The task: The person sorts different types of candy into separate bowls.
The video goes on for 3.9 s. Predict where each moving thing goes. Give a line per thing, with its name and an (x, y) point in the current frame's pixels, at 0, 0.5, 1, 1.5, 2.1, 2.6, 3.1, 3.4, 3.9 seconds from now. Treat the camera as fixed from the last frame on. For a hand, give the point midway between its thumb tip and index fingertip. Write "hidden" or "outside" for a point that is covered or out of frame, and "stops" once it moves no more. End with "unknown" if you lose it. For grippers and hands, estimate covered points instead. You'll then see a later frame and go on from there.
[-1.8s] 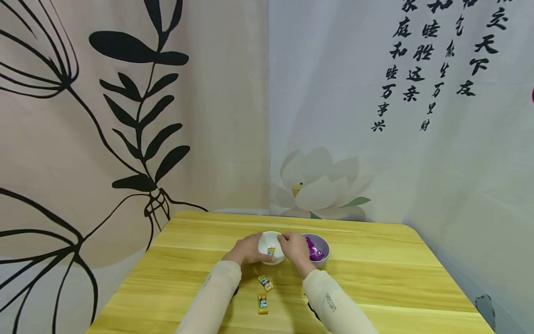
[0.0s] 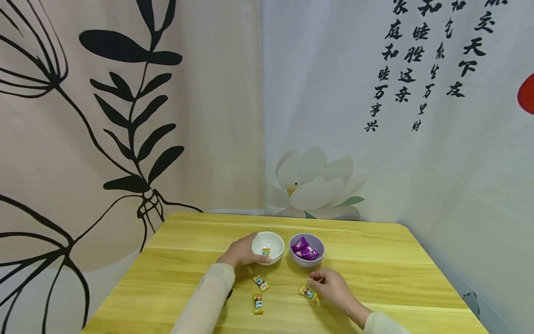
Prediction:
yellow wrapped candy: (310, 293) (309, 292) (308, 293) (307, 290) (302, 279) (291, 255) (279, 242) (273, 240) (267, 247)
right hand: (303, 280) (305, 292) (304, 295) (303, 293) (296, 281) (286, 256) (273, 244) (268, 242) (264, 241)

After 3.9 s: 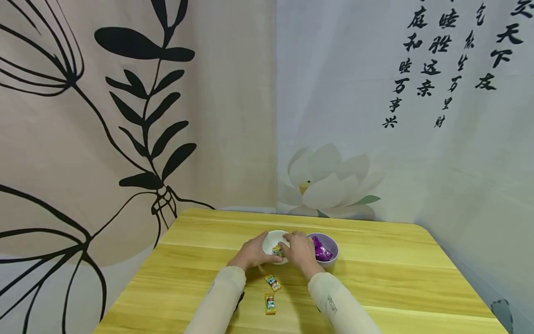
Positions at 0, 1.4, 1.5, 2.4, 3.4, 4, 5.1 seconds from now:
yellow wrapped candy: (270, 303) (270, 303) (270, 303) (267, 301) (282, 290) (292, 253) (285, 254)
right hand: (276, 240) (270, 288) (267, 291) (266, 304) (279, 292) (291, 257) (281, 238)

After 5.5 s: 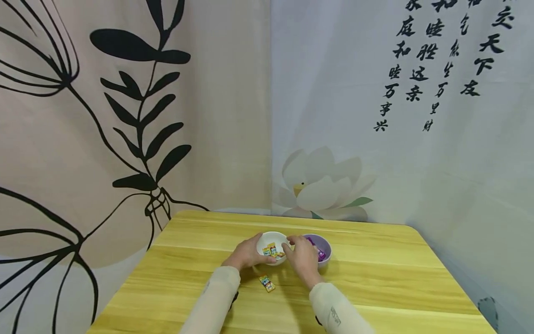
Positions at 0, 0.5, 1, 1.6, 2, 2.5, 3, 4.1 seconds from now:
yellow wrapped candy: (267, 283) (267, 283) (267, 283) (266, 283) (266, 283) (273, 284) (286, 278) (287, 249)
right hand: (280, 242) (283, 257) (268, 281) (262, 287) (265, 286) (272, 287) (283, 280) (285, 252)

